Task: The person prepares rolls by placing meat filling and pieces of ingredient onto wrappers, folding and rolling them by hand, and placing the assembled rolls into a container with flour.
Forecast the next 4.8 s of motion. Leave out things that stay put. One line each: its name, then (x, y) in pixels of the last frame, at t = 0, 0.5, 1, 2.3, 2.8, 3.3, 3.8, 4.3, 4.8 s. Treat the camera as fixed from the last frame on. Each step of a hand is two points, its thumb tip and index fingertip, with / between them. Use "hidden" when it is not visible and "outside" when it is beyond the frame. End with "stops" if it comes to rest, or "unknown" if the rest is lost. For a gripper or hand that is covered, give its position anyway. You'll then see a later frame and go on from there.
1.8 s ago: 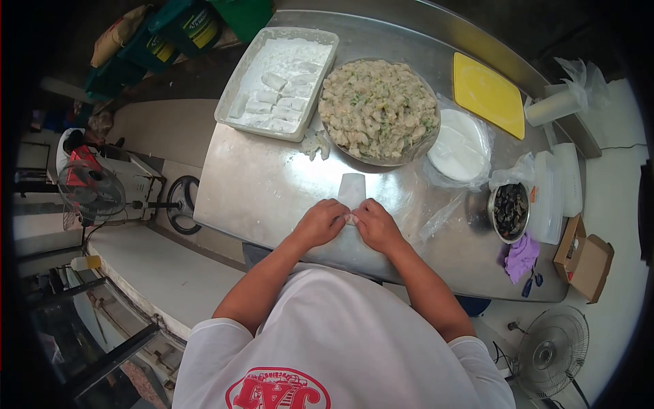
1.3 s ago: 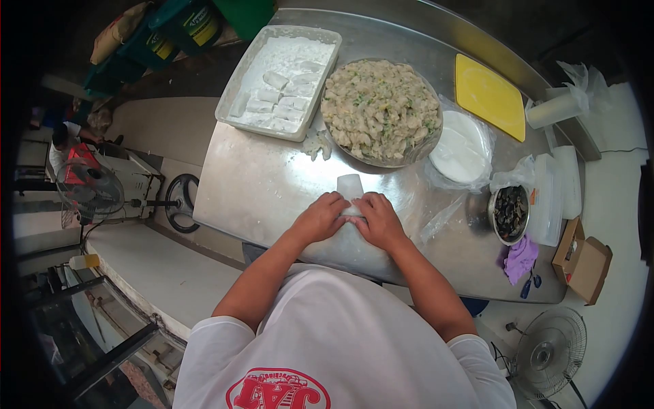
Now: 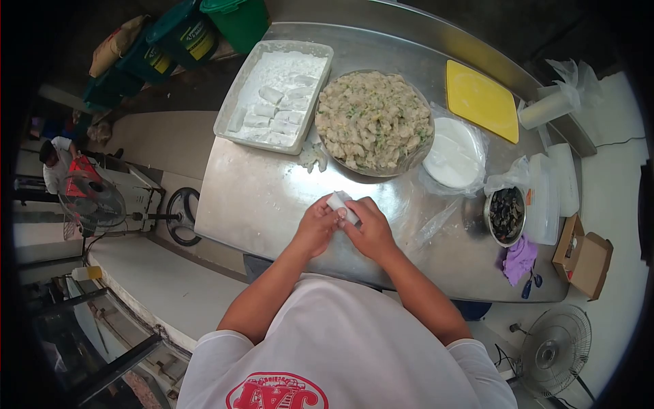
white wrapped roll: (343, 208) (338, 202) (319, 183) hidden hidden hidden hidden hidden hidden
round white wrapper (roll): hidden hidden hidden hidden (465, 157) (389, 218) (371, 214) (368, 214) (364, 215)
left hand: (343, 209)/(342, 196) (335, 205)/(337, 184) (321, 175)/(315, 159) (429, 149)/(426, 146) (459, 164)/(457, 162) (365, 258)/(373, 245) (353, 244)/(357, 235) (346, 240)/(353, 224) (364, 245)/(362, 239)
right hand: (342, 222)/(347, 204) (387, 145)/(398, 133) (347, 248)/(341, 230) (401, 258)/(402, 248) (424, 281)/(424, 275) (391, 241)/(397, 228) (372, 245)/(377, 227) (373, 243)/(377, 221) (386, 197)/(395, 171)

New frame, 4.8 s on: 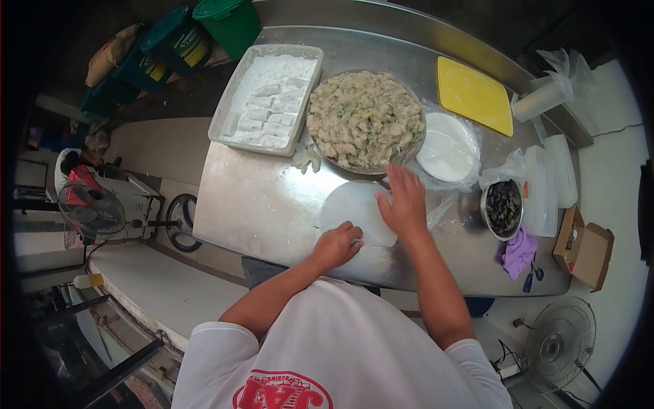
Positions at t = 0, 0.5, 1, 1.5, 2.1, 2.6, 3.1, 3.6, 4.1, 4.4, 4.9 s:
portion of meat filling: hidden (374, 167) (374, 174) (351, 233) (364, 234) (360, 235) (359, 231) (359, 231) (354, 237) (364, 233) (363, 233)
left hand: (360, 244)/(358, 238) (356, 242)/(354, 236) (361, 246)/(359, 231) (351, 247)/(352, 220) (356, 242)/(357, 229) (354, 240)/(355, 231) (352, 242)/(356, 226) (357, 242)/(354, 223) (357, 243)/(359, 230) (364, 241)/(366, 227) (360, 241)/(363, 226)
right hand: (380, 194)/(387, 168) (380, 173)/(374, 165) (380, 181)/(370, 170) (356, 243)/(353, 230) (373, 240)/(368, 229) (364, 238)/(364, 227) (364, 177)/(362, 163) (375, 227)/(369, 220) (364, 237)/(366, 233) (402, 227)/(403, 219) (487, 208)/(493, 206)

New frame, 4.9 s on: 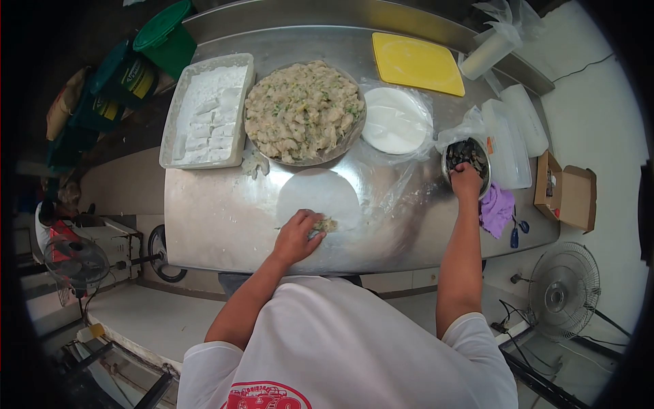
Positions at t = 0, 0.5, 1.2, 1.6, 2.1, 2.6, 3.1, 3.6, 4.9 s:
dark ingredient piece: hidden (457, 163) (315, 225) (317, 226) (321, 227) (327, 224) (321, 223) (315, 222) hidden
left hand: (323, 233)/(322, 218) (315, 233)/(317, 217) (318, 234)/(317, 212) (318, 234)/(319, 217) (324, 237)/(320, 220) (327, 235)/(324, 219) (289, 231)/(279, 224) (294, 228)/(286, 217) (310, 214)/(306, 204)
right hand: (451, 171)/(457, 168) (453, 163)/(458, 162) (322, 229)/(320, 221) (323, 232)/(320, 221) (331, 231)/(326, 221) (341, 220)/(340, 216) (323, 145)/(323, 137) (323, 234)/(319, 221) (319, 229)/(319, 228)

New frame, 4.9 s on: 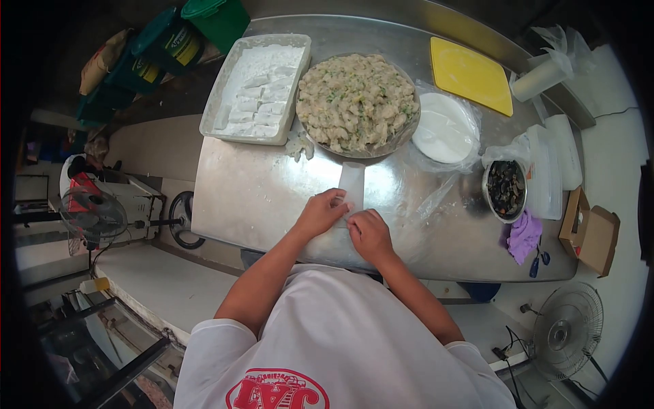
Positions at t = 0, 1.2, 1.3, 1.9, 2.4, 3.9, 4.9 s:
round white wrapper (roll): (350, 196) (350, 204) (351, 203) (349, 203) (348, 201) (315, 176) (284, 171)
left hand: (348, 207)/(345, 195) (343, 227)/(346, 219) (343, 223)/(344, 217) (343, 219)/(346, 213) (342, 213)/(343, 204) (311, 181)/(307, 164) (275, 159)/(281, 136)
right hand: (355, 223)/(356, 222) (354, 226)/(353, 217) (354, 224)/(352, 214) (356, 227)/(351, 213) (353, 214)/(348, 203) (331, 167)/(331, 143) (359, 228)/(353, 216)

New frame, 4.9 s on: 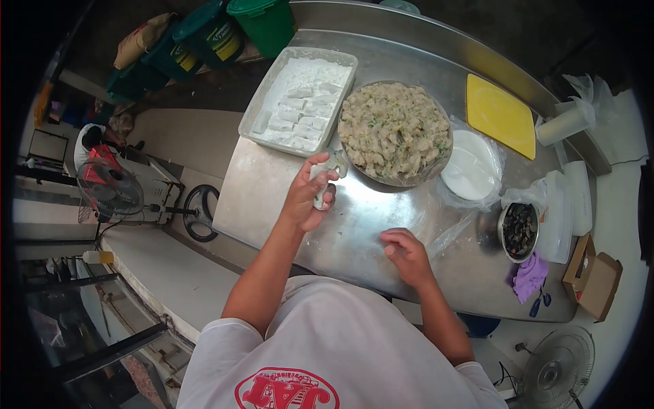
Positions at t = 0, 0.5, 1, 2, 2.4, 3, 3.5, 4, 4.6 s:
round white wrapper (roll): (321, 186) (333, 203) (328, 209) (275, 97) stops
round white wrapper: hidden hidden hidden hidden hidden (478, 168) (410, 223) (384, 218) (381, 215)
left hand: (318, 174)/(324, 153) (331, 192)/(344, 166) (314, 185)/(337, 173) (262, 86)/(271, 73) (394, 123)/(394, 110) (468, 176)/(468, 172) (390, 258)/(396, 247) (366, 247)/(370, 235) (378, 246)/(376, 242)
right hand: (384, 251)/(379, 239) (337, 206)/(339, 185) (350, 193)/(351, 186) (419, 244)/(424, 232) (423, 247)/(428, 246) (440, 294)/(443, 296) (410, 250)/(417, 239) (386, 255)/(391, 234) (389, 243)/(396, 224)

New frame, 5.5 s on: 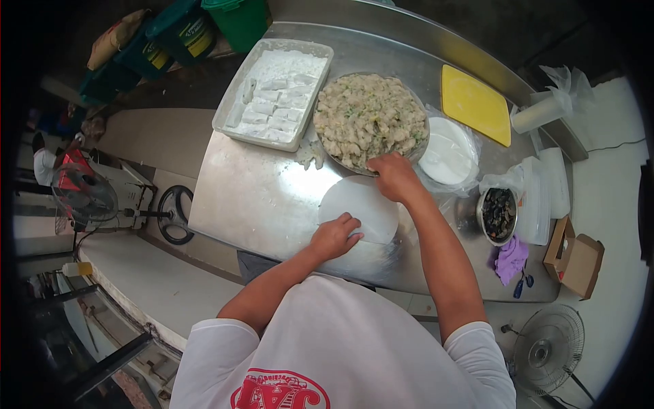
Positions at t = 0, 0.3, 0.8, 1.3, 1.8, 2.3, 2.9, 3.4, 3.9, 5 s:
portion of meat filling: (373, 167) (371, 203) (356, 232) (358, 229) (352, 231) (357, 230) (359, 234) stops
right hand: (383, 172)/(371, 161) (375, 214)/(366, 196) (365, 238)/(361, 225) (347, 173)/(343, 157) (358, 235)/(354, 230) (362, 239)/(361, 228) (370, 240)/(369, 231) (370, 240)/(370, 235) (381, 178)/(386, 167) (482, 213)/(485, 207)

